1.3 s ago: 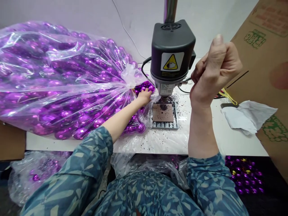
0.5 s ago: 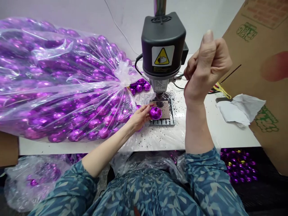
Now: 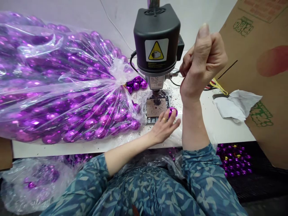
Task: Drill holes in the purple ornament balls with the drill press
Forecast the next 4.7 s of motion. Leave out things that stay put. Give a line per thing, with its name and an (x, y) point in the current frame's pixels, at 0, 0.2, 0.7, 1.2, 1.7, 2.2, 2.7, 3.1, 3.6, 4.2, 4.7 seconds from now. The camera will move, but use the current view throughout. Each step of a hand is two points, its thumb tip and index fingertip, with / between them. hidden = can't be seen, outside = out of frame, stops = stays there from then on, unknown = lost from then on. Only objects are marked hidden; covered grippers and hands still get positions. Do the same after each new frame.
purple ornament ball: (172, 112) (168, 113) (157, 117) (151, 103) (156, 104) (157, 104) (156, 104) (157, 104) (155, 105) hidden hidden
purple ornament ball: hidden hidden hidden hidden hidden (136, 107) (136, 107) (136, 107) (136, 107) (136, 107) (134, 100)
drill press lever with red grip: (183, 70) (183, 71) (184, 71) (183, 71) (184, 71) (182, 75) (180, 82) (179, 84) (180, 72) (179, 68) (181, 67)
right hand: (206, 26)/(193, 62) (208, 26)/(196, 63) (216, 27)/(197, 62) (210, 26)/(196, 63) (215, 29)/(197, 64) (206, 41)/(193, 77) (196, 72)/(191, 91) (190, 82)/(190, 96) (202, 39)/(193, 74) (207, 19)/(197, 55) (209, 23)/(197, 56)

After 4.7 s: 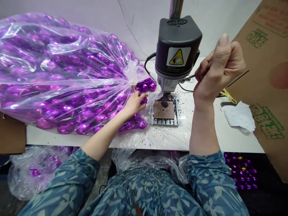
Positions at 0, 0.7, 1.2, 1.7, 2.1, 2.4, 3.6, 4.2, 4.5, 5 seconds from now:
purple ornament ball: (144, 100) (159, 107) (162, 106) (165, 107) (165, 107) (165, 107) hidden hidden hidden hidden
purple ornament ball: hidden hidden hidden hidden hidden hidden (144, 103) (145, 95) (157, 104) (161, 104)
drill press lever with red grip: (198, 74) (200, 76) (201, 77) (200, 77) (196, 84) (195, 88) (198, 74) (198, 74) (199, 74) (201, 75)
left hand: (145, 105)/(148, 99) (161, 108)/(157, 102) (163, 111)/(163, 102) (167, 111)/(163, 103) (167, 111)/(163, 104) (167, 111)/(162, 104) (159, 155)/(161, 155) (146, 92)/(148, 91) (153, 95)/(156, 97) (161, 106)/(157, 101)
right hand: (233, 38)/(214, 65) (237, 40)/(212, 68) (231, 41)/(213, 69) (233, 43)/(212, 71) (219, 71)/(205, 93) (210, 83)/(201, 99) (226, 33)/(217, 61) (225, 34)/(215, 62) (229, 28)/(214, 63) (244, 38)/(213, 65)

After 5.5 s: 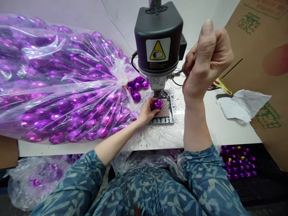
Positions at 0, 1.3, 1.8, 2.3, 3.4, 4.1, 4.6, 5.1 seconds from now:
purple ornament ball: (158, 104) (158, 105) (155, 154) hidden hidden hidden hidden hidden
purple ornament ball: (136, 97) (136, 97) (136, 97) (138, 96) (152, 108) (158, 105) stops
drill press lever with red grip: (185, 70) (182, 86) (185, 70) (184, 70) (186, 71) (188, 72) (186, 75) (183, 83)
left hand: (159, 110)/(157, 101) (161, 109)/(156, 102) (158, 158)/(158, 149) (139, 101)/(143, 97) (152, 103)/(152, 104) (160, 108)/(157, 101) (161, 109)/(157, 101) (161, 109)/(155, 102)
right hand: (213, 23)/(199, 61) (193, 86)/(192, 100) (205, 25)/(199, 58) (209, 24)/(201, 61) (228, 28)/(201, 63) (231, 33)/(202, 65) (213, 48)/(199, 76) (195, 81)/(192, 97)

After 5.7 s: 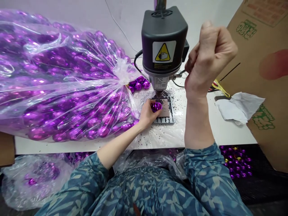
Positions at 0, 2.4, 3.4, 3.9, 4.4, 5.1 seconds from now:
open clear plastic bag: (148, 160) (148, 160) (150, 155) (148, 168) (149, 172) (151, 163)
left hand: (160, 110)/(155, 104) (132, 120)/(141, 116) (147, 173)/(152, 172) (149, 185)/(148, 182) outside (136, 117)/(141, 114)
right hand: (213, 18)/(203, 53) (213, 17)/(208, 56) (209, 26)/(200, 48) (204, 24)/(197, 44) (208, 19)/(198, 45) (217, 17)/(200, 57)

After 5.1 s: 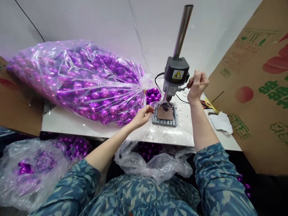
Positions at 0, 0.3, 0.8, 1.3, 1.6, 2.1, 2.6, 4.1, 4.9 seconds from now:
purple ornament ball: hidden hidden (151, 101) (152, 98) (158, 109) (159, 109) (163, 110) (166, 111) (160, 113)
drill press lever with red grip: (189, 86) (190, 85) (190, 84) (189, 83) (188, 84) (188, 85) (188, 84) (185, 93) (189, 82)
left hand: (152, 112)/(155, 111) (158, 119)/(161, 117) (152, 106)/(154, 104) (152, 96)/(152, 94) (160, 106)/(161, 110) (160, 108)/(161, 106) (165, 113)/(165, 107) (168, 114)/(165, 108) (164, 117)/(159, 110)
right hand: (200, 67)/(195, 81) (199, 69)/(195, 84) (200, 70)/(195, 85) (200, 70)/(196, 84) (200, 70)/(196, 83) (200, 71)/(197, 83) (199, 72)/(197, 85) (191, 94)/(192, 103) (198, 65)/(197, 76)

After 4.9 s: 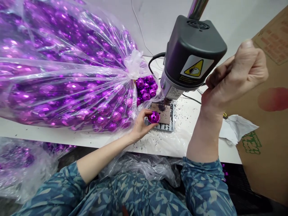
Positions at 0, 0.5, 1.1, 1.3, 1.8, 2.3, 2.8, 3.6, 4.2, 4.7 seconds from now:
purple ornament ball: (154, 118) (150, 133) hidden hidden hidden hidden hidden hidden hidden hidden
purple ornament ball: hidden hidden hidden hidden (148, 90) (154, 110) (158, 109) (161, 111) stops
drill press lever with red grip: (210, 82) (209, 83) (209, 83) (209, 82) (214, 83) (215, 84) (211, 85) (216, 78) (222, 66) (203, 94)
left hand: (158, 123)/(152, 113) (149, 143)/(153, 140) (133, 164)/(137, 158) (143, 153)/(145, 153) (150, 96)/(152, 88) (158, 112)/(155, 105) (160, 113)/(159, 103) (163, 116)/(160, 107) stops

